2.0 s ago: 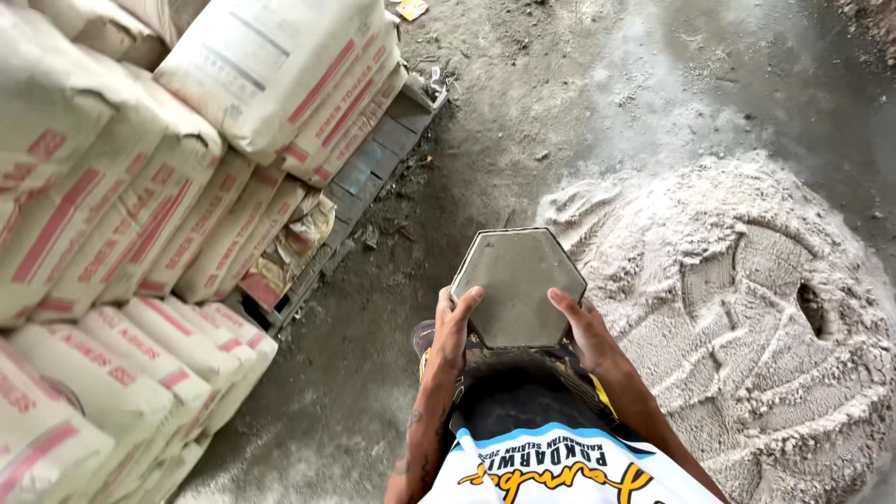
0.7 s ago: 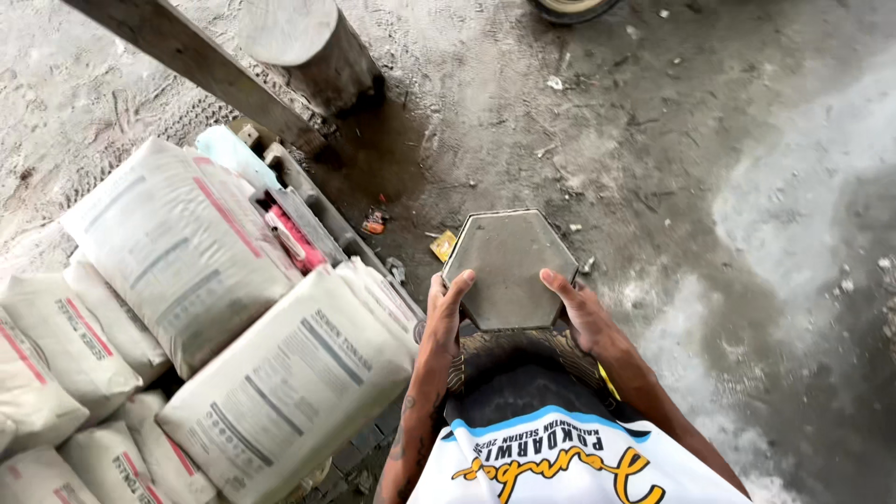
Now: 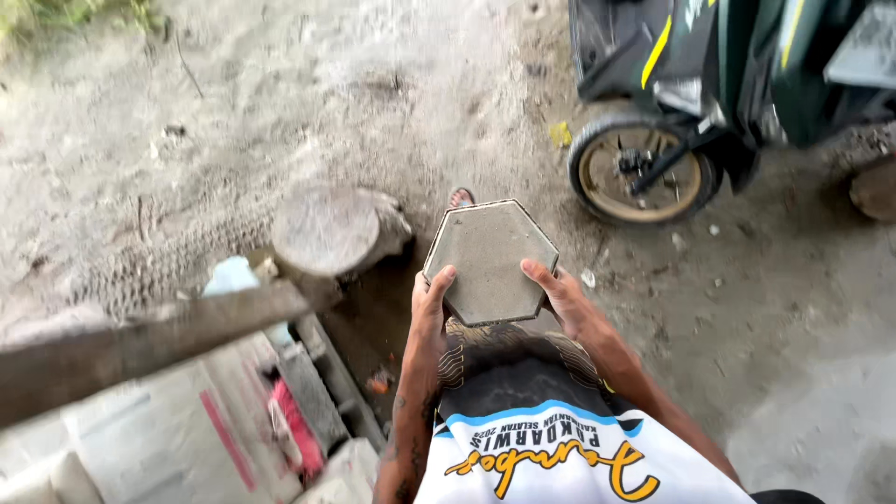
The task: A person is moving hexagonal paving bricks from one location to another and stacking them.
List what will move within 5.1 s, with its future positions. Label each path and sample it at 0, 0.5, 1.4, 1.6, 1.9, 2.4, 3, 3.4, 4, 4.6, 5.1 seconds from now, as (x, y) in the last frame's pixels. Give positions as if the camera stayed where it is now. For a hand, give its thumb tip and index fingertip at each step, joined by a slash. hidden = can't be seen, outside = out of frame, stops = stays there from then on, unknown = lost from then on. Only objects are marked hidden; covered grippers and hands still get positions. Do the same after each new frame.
light grey hexagonal paving brick: (490, 262) outside outside outside outside outside outside outside outside outside outside
left hand: (456, 262)/(448, 265) outside outside outside outside outside outside outside outside outside outside
right hand: (519, 256)/(522, 262) outside outside outside outside outside outside outside outside outside outside

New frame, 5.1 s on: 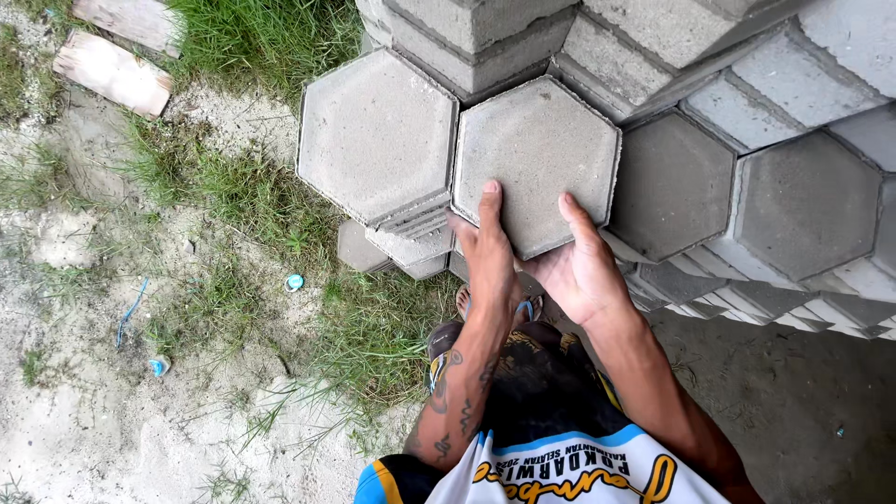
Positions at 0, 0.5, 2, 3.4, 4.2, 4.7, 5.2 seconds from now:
left hand: (498, 163)/(442, 199) (498, 150)/(450, 192) outside outside outside outside outside
right hand: (561, 182)/(534, 189) (566, 169)/(529, 182) outside outside outside outside outside

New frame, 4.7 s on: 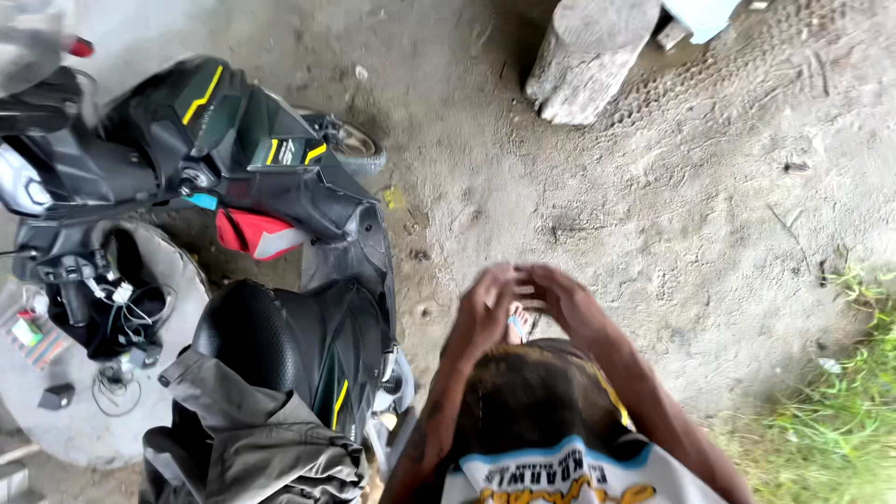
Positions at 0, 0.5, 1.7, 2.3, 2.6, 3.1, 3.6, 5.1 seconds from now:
left hand: (511, 281)/(512, 269) outside/(439, 8) outside outside outside outside outside outside
right hand: (535, 273)/(511, 273) outside outside outside outside outside outside outside

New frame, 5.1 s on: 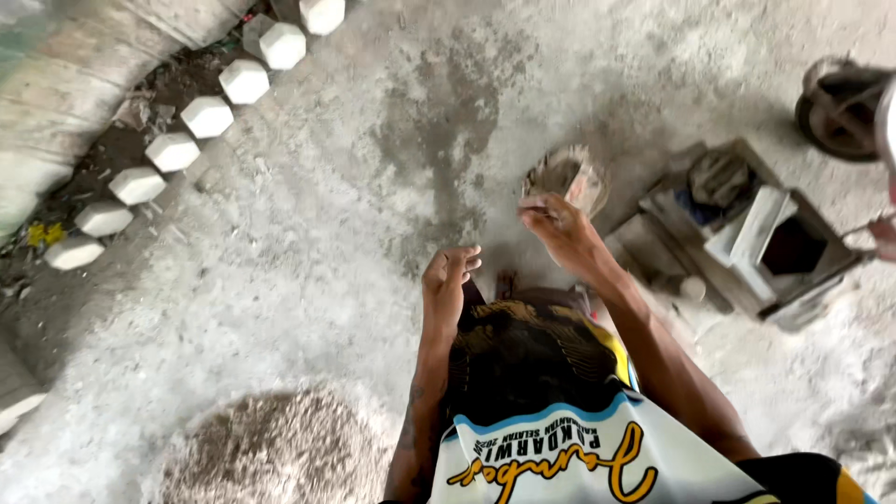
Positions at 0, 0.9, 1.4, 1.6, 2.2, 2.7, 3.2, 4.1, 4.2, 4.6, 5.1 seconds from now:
grey hexagonal paving brick with rough specks: hidden outside outside outside outside outside outside (426, 450) outside outside outside
left hand: (463, 248)/(474, 248) outside outside/(471, 6) (481, 3)/outside outside outside outside (467, 443)/(472, 418) (480, 489)/(485, 455) outside outside
right hand: (522, 213)/(518, 205) outside outside outside outside outside outside (386, 427)/(385, 401) (395, 480)/(392, 446) outside outside

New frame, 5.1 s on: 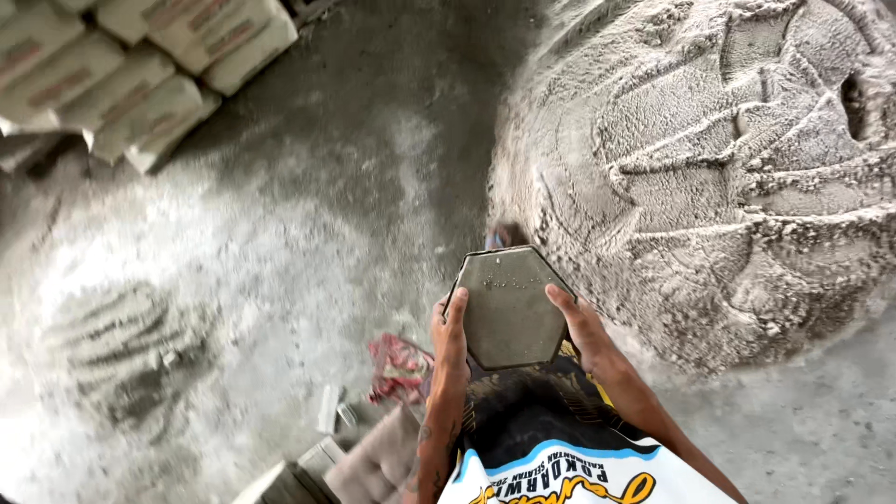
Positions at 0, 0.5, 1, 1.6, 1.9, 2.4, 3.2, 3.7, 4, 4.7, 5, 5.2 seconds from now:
grey hexagonal paving brick with rough specks: (508, 307) outside outside outside outside outside outside outside outside outside outside outside
left hand: (465, 291)/(462, 297) outside outside outside outside outside outside outside outside outside outside outside
right hand: (559, 291)/(572, 295) outside/(563, 19) outside outside outside outside outside outside outside outside outside outside

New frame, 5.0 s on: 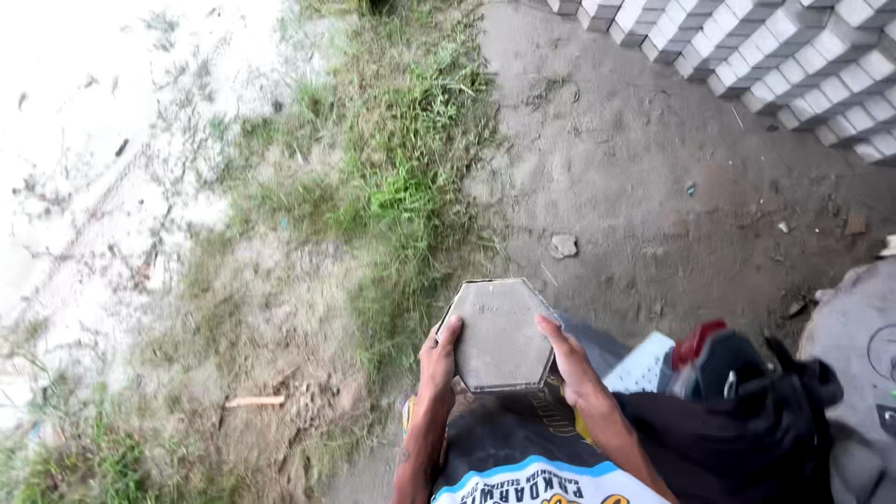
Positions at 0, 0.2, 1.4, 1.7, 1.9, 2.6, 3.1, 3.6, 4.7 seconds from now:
grey hexagonal paving brick with rough specks: (498, 335) (499, 228) outside outside outside outside outside outside hidden
left hand: (461, 317)/(456, 316) (460, 208)/(456, 216) outside outside outside outside outside outside outside
right hand: (535, 310)/(536, 319) (538, 203)/(538, 226) outside outside outside outside outside outside outside

